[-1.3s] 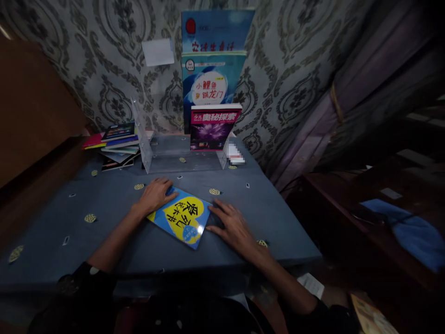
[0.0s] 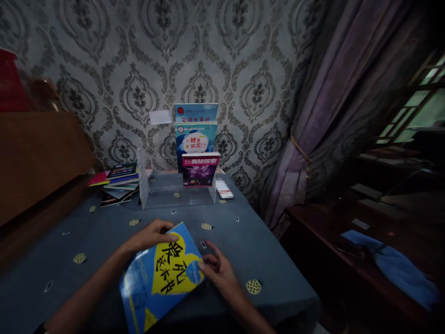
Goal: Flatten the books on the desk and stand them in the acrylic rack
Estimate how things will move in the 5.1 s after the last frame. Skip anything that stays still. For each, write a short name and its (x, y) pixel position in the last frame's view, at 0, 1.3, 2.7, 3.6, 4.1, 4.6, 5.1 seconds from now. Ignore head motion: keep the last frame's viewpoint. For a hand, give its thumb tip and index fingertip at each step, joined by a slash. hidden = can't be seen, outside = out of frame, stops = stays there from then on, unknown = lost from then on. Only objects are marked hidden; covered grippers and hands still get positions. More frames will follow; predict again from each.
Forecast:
blue book with yellow heart cover: (163, 275) (203, 159) (200, 167) stops
left hand: (180, 239)/(175, 243) (193, 149)/(191, 151) (188, 166)/(186, 165) (187, 166)/(185, 165) (187, 166)/(185, 165) (165, 174)/(165, 171) (127, 177)/(125, 168)

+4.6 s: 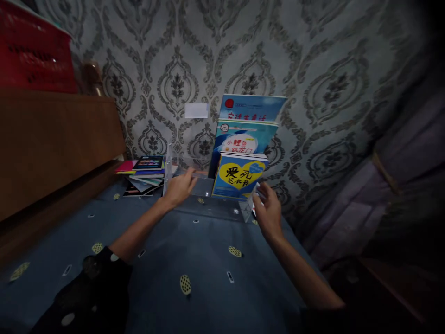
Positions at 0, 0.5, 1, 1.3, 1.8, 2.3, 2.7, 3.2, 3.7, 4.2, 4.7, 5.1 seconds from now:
black book with colorful pictures: (149, 163) (149, 162) (150, 161) (145, 167) (130, 235) (187, 266) stops
left hand: (194, 178)/(194, 173) (151, 170)/(151, 161) (146, 169)/(149, 170) (138, 178)/(145, 177) (109, 259)/(127, 252) (150, 267)/(163, 266) (146, 265)/(166, 257) (168, 254)/(170, 244) (174, 255)/(179, 241) (179, 254)/(183, 240) (184, 255)/(190, 243) (187, 255)/(192, 244)
right hand: (253, 193)/(257, 180) (212, 231)/(207, 224) (212, 232)/(206, 231) (211, 234)/(205, 232) (207, 239)/(200, 236) (214, 246)/(208, 242) (211, 255)/(205, 246) (207, 270)/(203, 251) (199, 269)/(198, 250) (180, 264)/(182, 243) (184, 265)/(188, 243) (191, 266)/(196, 243)

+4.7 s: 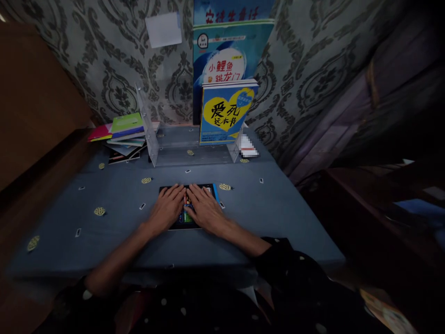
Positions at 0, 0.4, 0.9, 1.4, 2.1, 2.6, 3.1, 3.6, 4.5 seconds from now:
black book with colorful pictures: (188, 206) (187, 206) (187, 206) (187, 206) (195, 210) stops
left hand: (182, 200)/(187, 190) (185, 199)/(188, 190) (188, 200)/(191, 189) (188, 200)/(190, 188) (182, 202)/(180, 200) (188, 199)/(184, 185) (192, 195)/(187, 183) (196, 196)/(193, 183) (198, 193)/(199, 182)
right hand: (184, 207)/(184, 190) (190, 206)/(192, 189) (198, 204)/(200, 189) (203, 225)/(205, 199) (209, 193)/(207, 189) (199, 196)/(202, 182) (199, 196)/(202, 182) (199, 196)/(202, 182) (202, 194)/(200, 185)

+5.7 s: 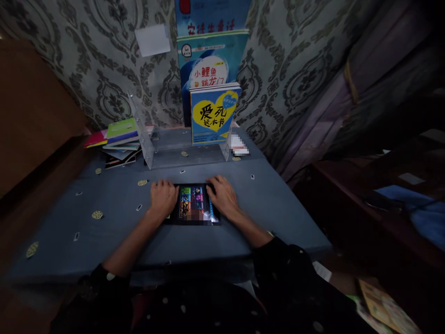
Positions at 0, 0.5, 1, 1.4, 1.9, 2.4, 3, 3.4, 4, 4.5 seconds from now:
black book with colorful pictures: (189, 204) (190, 203) (190, 204) (188, 204) (185, 204) (180, 205) (180, 205) (180, 206) (190, 212) (191, 213)
left hand: (178, 186)/(170, 188) (180, 190)/(177, 188) (183, 192)/(182, 185) (187, 193)/(187, 185) (191, 193)/(191, 185) (194, 194)/(195, 186) (198, 195)/(202, 186) (199, 193)/(203, 184) (190, 184)/(184, 184) (195, 188)/(194, 186)
right hand: (208, 186)/(205, 182) (208, 189)/(203, 186) (207, 189)/(201, 187) (205, 191)/(200, 186) (201, 193)/(195, 188) (201, 193)/(194, 188) (207, 188)/(199, 179) (207, 188)/(199, 181) (211, 186)/(205, 184) (211, 186)/(206, 186)

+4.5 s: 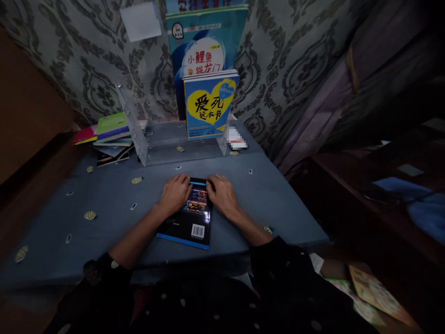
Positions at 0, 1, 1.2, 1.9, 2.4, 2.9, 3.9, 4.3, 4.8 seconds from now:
black book with colorful pictures: (188, 211) (186, 204) (186, 204) (187, 203) (189, 206) (185, 208) (187, 207) (186, 207) (181, 200)
left hand: (191, 185)/(190, 182) (183, 182)/(186, 176) (183, 181)/(187, 176) (184, 182)/(190, 175) (185, 182)/(187, 177) (183, 181)/(190, 173) (184, 181)/(186, 174) (186, 181)/(188, 175) (188, 183)/(190, 176)
right hand: (208, 182)/(203, 182) (186, 195)/(183, 176) (188, 193)/(183, 176) (188, 187)/(190, 175) (189, 186)/(188, 173) (190, 193)/(187, 173) (195, 199)/(194, 185) (204, 206)/(201, 190) (196, 195)/(193, 183)

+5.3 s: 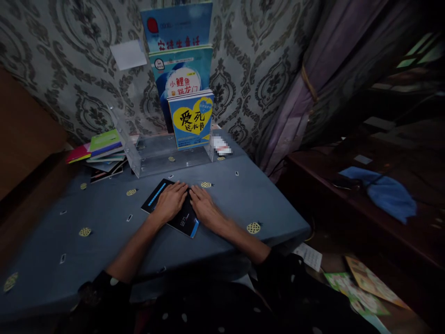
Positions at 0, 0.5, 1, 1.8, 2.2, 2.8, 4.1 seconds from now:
black book with colorful pictures: (175, 207) (175, 207) (175, 208) (167, 205) (166, 204) (165, 205) (163, 209)
left hand: (185, 193)/(189, 187) (192, 198)/(197, 190) (193, 198)/(198, 191) (182, 191)/(187, 183) (188, 196)/(192, 187) (190, 203)/(195, 194) (166, 188)/(161, 190)
right hand: (191, 201)/(186, 191) (194, 206)/(192, 193) (185, 244)/(189, 208) (197, 214)/(190, 205) (196, 215)/(189, 207) (195, 221)/(189, 208) (200, 219)/(191, 209)

